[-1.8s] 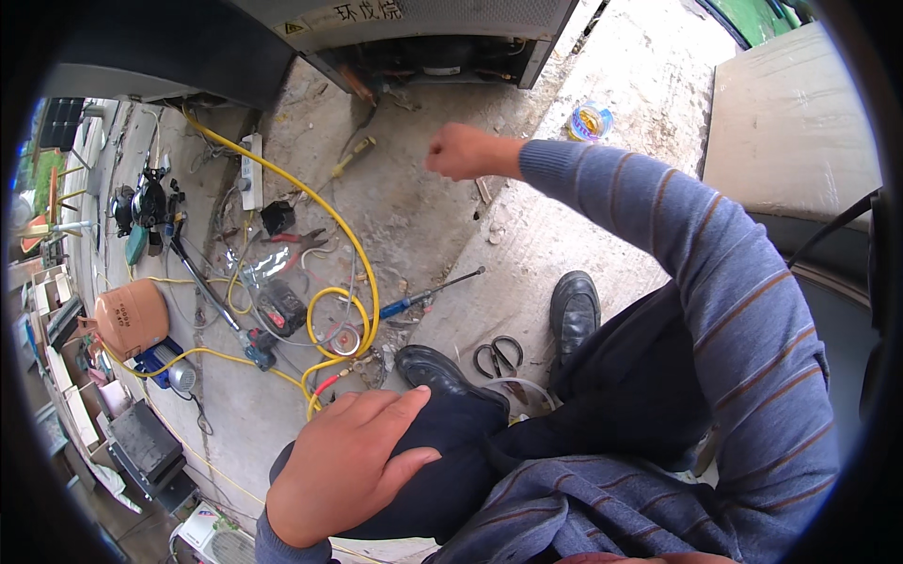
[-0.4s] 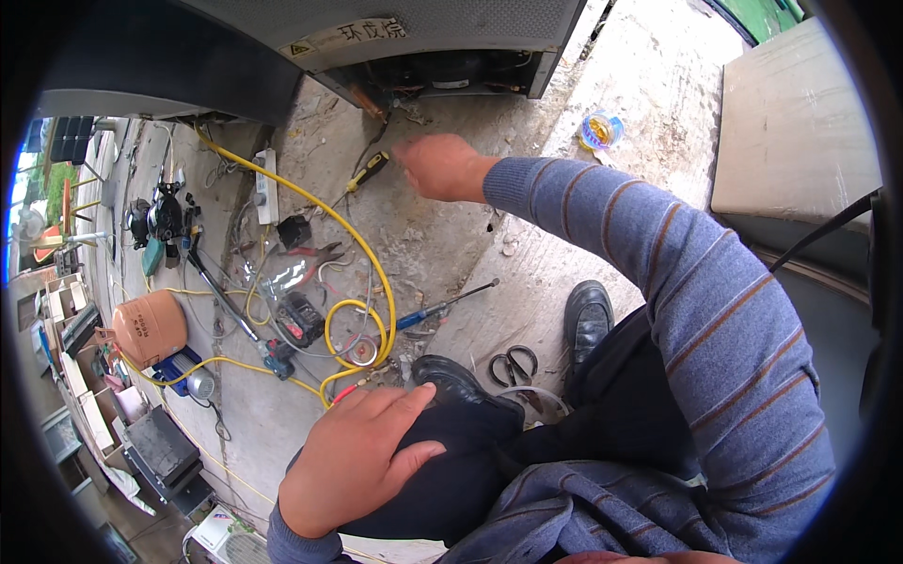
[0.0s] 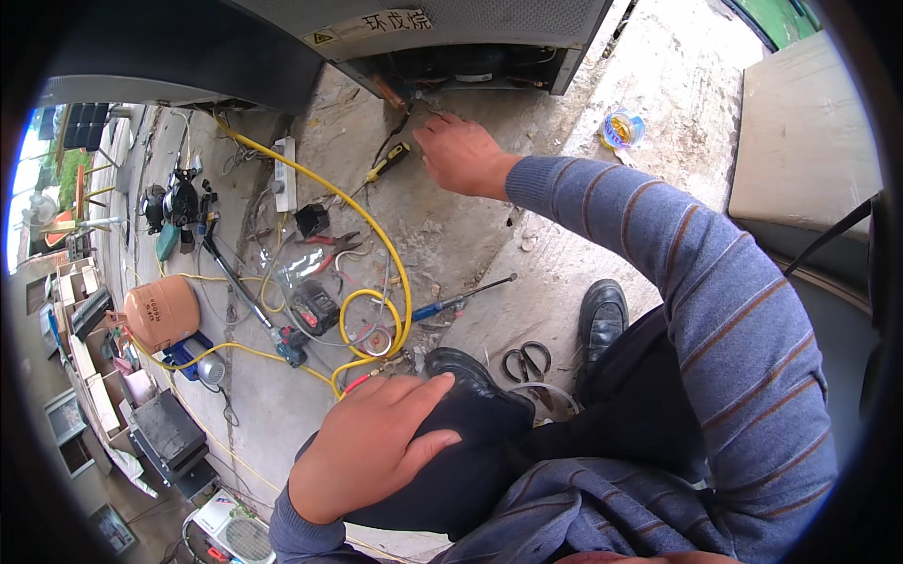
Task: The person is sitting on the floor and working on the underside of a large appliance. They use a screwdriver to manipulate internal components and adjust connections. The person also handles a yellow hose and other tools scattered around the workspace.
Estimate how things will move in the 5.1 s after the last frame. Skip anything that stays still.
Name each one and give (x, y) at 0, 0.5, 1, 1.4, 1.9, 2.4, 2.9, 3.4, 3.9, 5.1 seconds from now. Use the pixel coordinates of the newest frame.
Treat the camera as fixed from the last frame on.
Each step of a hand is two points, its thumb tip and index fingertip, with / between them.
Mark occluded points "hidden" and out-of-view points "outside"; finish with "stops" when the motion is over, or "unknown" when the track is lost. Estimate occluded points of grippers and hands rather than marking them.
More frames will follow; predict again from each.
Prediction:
left hand: (452, 441)/(444, 381) (396, 337)/(393, 317) (274, 208)/(264, 196) (276, 195)/(268, 181) (274, 198)/(269, 189) (269, 200)/(265, 191) (269, 199)/(265, 191) (271, 197)/(267, 191) (286, 195)/(282, 190) (291, 184)/(282, 191)
right hand: (432, 158)/(428, 141) (436, 154)/(433, 140) (445, 186)/(434, 172) (429, 189)/(431, 182) (433, 209)/(438, 205) (547, 296)/(554, 289) (567, 351)/(565, 342) (569, 351)/(568, 340) (572, 345)/(571, 336) (297, 243)/(297, 225)

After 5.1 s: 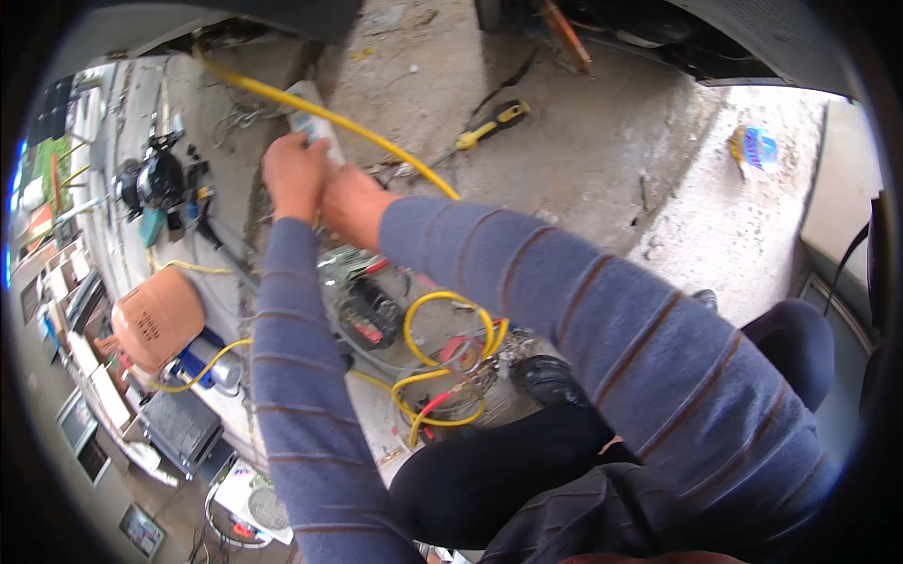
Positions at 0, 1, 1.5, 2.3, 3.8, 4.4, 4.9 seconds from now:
gray power plug with cord: (306, 144) (319, 269) hidden hidden hidden hidden hidden
small blue and yellow plastic cup: (753, 147) (753, 147) (753, 147) hidden (756, 149) (774, 106) (772, 124)
left hand: (324, 140)/(309, 151) (326, 277)/(316, 253) (426, 327)/(405, 285) unknown
right hand: (337, 224)/(335, 198) (365, 253)/(362, 241) (573, 329)/(572, 315) (742, 146)/(746, 143) (763, 131)/(763, 127) (773, 96)/(774, 104) (789, 81)/(789, 87)

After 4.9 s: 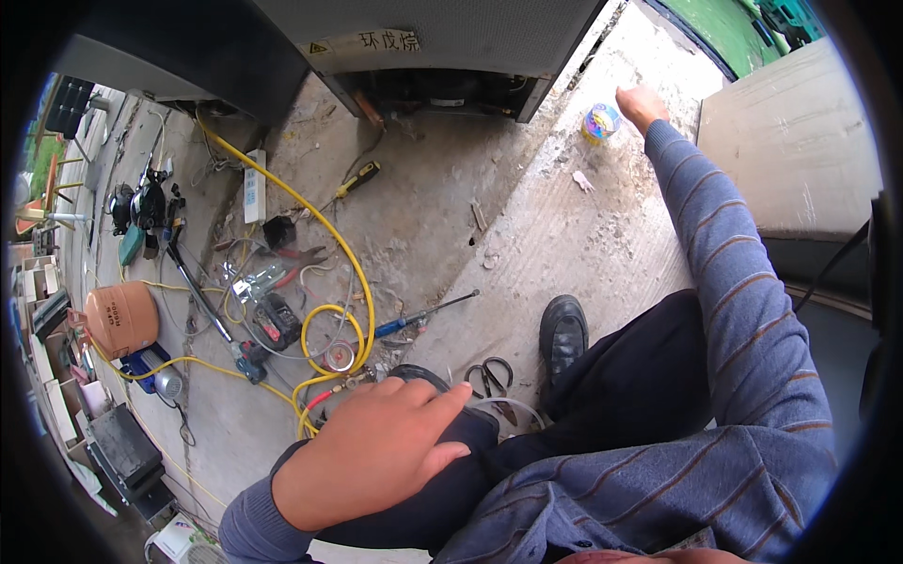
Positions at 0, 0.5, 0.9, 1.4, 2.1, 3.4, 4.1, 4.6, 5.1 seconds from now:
black plastic relay cover: (279, 231) (279, 231) (279, 231) (279, 231) (279, 231) (279, 231) (278, 226) (311, 238) (390, 222)
left hand: (461, 452)/(461, 392) (453, 451)/(452, 391) (450, 447)/(449, 390) (448, 450)/(447, 393) (449, 453)/(448, 396) (453, 462)/(456, 411) (290, 227)/(261, 236) (326, 244)/(304, 245) (399, 231)/(376, 219)
right hand: (625, 91)/(633, 99) (564, 73)/(576, 78) (572, 79)/(583, 82) (568, 76)/(578, 79) (567, 72)/(579, 80) (569, 107)/(585, 109) (558, 354)/(576, 365) stops

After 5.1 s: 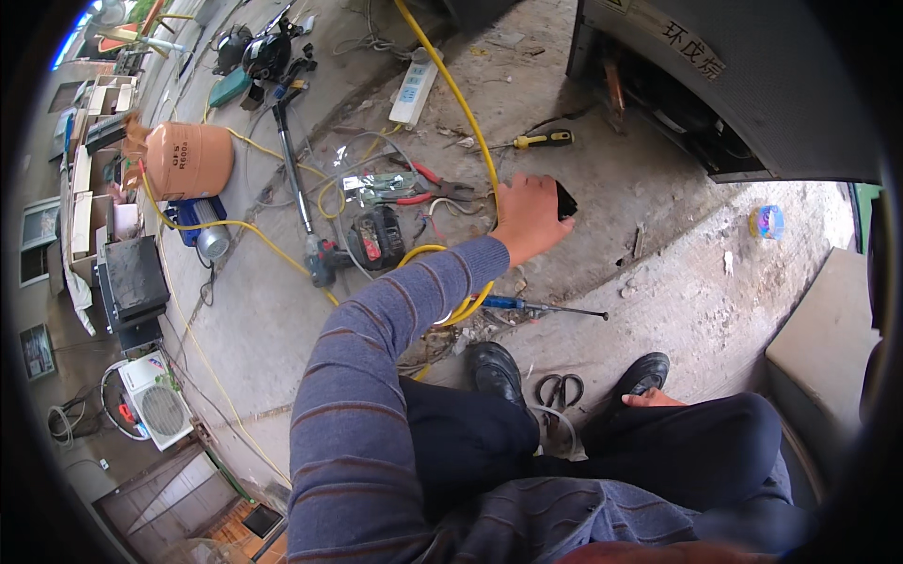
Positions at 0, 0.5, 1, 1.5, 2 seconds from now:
white power strip: (415, 89) (415, 89) (415, 89) (419, 80) (398, 70)
left hand: (566, 215)/(548, 190) (449, 153)/(439, 158) (426, 130)/(401, 122) (426, 112)/(398, 109) (410, 98)/(382, 100)

